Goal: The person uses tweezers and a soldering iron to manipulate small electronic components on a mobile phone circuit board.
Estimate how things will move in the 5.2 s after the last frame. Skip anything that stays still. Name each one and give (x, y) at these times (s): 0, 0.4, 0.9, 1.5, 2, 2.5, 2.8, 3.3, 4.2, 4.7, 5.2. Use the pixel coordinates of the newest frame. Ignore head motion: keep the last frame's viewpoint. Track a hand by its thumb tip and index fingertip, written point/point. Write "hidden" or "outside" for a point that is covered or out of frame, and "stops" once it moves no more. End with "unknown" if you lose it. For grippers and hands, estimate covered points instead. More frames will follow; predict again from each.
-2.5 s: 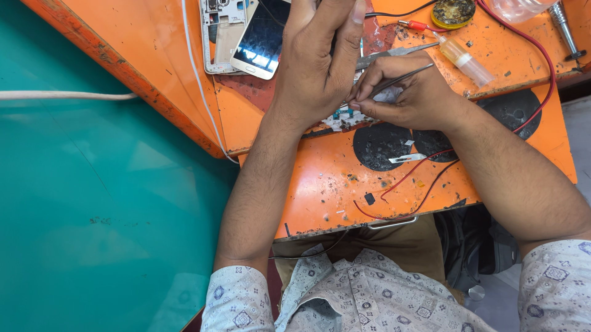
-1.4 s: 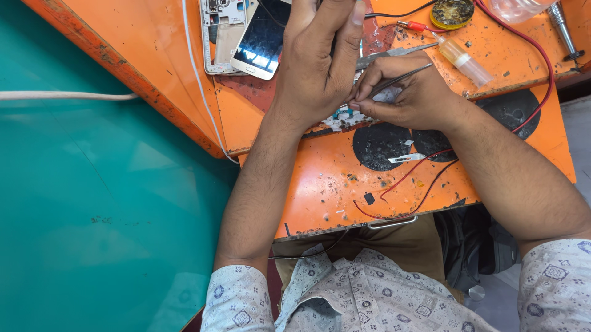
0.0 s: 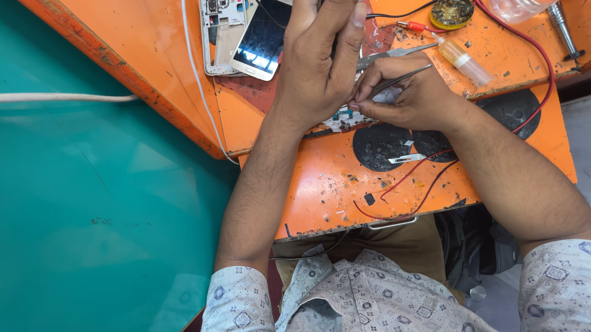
metal tweezers: (390, 83) (388, 83) (389, 83) (393, 79) (395, 76) (399, 70) (402, 66) (402, 66) (402, 66) (427, 51) hidden
right hand: (355, 105)/(365, 101) (354, 107)/(364, 101) (354, 106)/(364, 100) (357, 102)/(366, 96) (359, 98)/(367, 92) (364, 91)/(371, 85) (364, 88)/(373, 80) (364, 89)/(372, 82) (364, 89)/(372, 82) (382, 70)/(394, 60) outside/(481, 14)

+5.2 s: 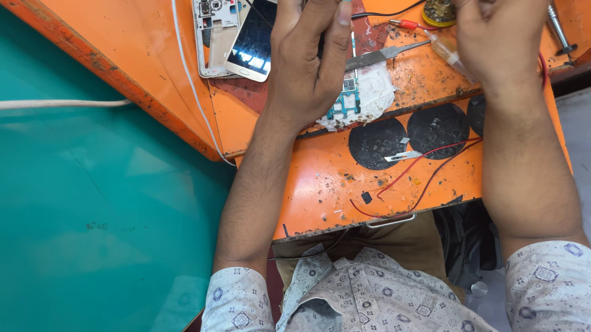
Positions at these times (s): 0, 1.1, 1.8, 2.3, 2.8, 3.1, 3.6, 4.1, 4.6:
left hand: (344, 13)/outside (349, 15)/outside (350, 16)/outside stops
right hand: outside/(476, 10) outside/(453, 6) outside/(451, 5) outside/(455, 6) outside/(463, 2) outside/(466, 7) (466, 0)/(467, 8) outside/(462, 7) (407, 39)/(418, 26)

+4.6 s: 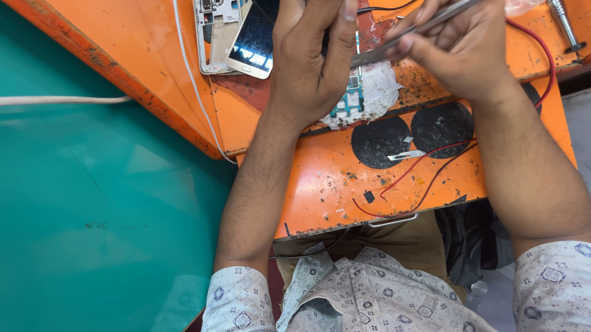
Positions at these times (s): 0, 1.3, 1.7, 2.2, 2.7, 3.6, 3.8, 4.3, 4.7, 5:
metal tweezers: (427, 25) (389, 74) (389, 74) (389, 74) (389, 74) (390, 74) (393, 73) (392, 76) (389, 81) (388, 81)
left hand: (350, 9)/outside (350, 10)/(361, 0) (351, 13)/(361, 2) (349, 12)/(361, 2) (349, 12)/(360, 1) (349, 13)/(361, 3) (347, 13)/(359, 4) (343, 10)/(351, 14) (343, 9)/(353, 10) (348, 8)/(358, 3)
right hand: (408, 35)/(420, 22) (365, 91)/(372, 85) (366, 92)/(371, 85) (366, 92)/(372, 84) (366, 92)/(372, 84) (367, 93)/(372, 84) (370, 92)/(372, 84) (377, 90)/(375, 91) (372, 95)/(376, 98) (372, 94)/(376, 97)

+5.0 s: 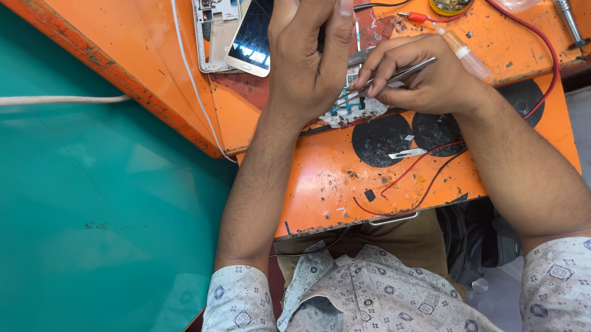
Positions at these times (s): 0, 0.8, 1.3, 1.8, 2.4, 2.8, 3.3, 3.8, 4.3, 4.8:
metal tweezers: (388, 79) (389, 77) (390, 77) (391, 74) (392, 78) (392, 77) (393, 75) (394, 75) (395, 76) (396, 71)
right hand: (371, 93)/(375, 96) (373, 91)/(374, 92) (374, 89)/(374, 91) (376, 85)/(378, 88) (377, 90)/(380, 94) (380, 90)/(382, 93) (380, 86)/(384, 91) (380, 88)/(384, 93) (382, 87)/(385, 92) (384, 80)/(387, 85)

